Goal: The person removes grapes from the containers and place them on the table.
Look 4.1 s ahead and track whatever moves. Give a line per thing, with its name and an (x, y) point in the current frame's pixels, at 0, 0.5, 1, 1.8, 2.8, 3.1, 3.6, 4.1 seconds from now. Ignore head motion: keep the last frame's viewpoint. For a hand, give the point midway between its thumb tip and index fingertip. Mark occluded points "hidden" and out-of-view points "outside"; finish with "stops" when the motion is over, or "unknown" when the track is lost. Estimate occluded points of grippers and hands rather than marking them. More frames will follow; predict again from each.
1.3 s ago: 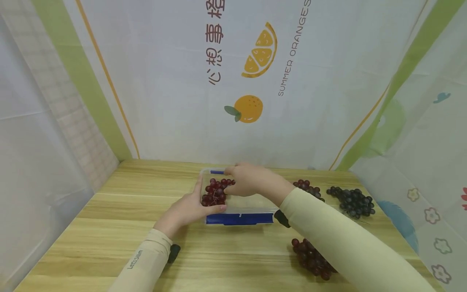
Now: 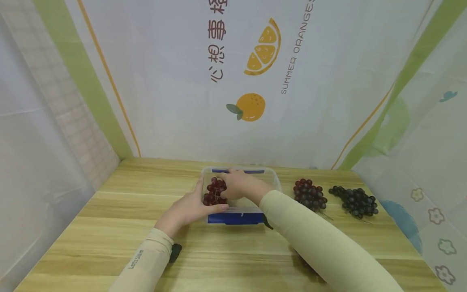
bunch of red grapes: (217, 191) (217, 192) (216, 193) (224, 198) (245, 194) (246, 192) (249, 191) (248, 188)
right hand: (214, 185) (211, 189) (207, 192) (222, 199) (239, 190) (239, 186) (240, 184) (241, 182)

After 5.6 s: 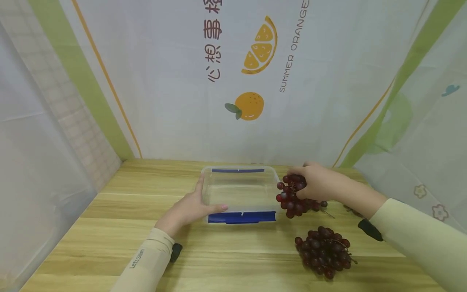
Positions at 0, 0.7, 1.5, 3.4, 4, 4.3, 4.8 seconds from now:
bunch of red grapes: (296, 197) (306, 202) (336, 212) (378, 253) (373, 247) (376, 248) hidden
right hand: (288, 184) (300, 192) (331, 200) (369, 242) (364, 243) (373, 243) unknown

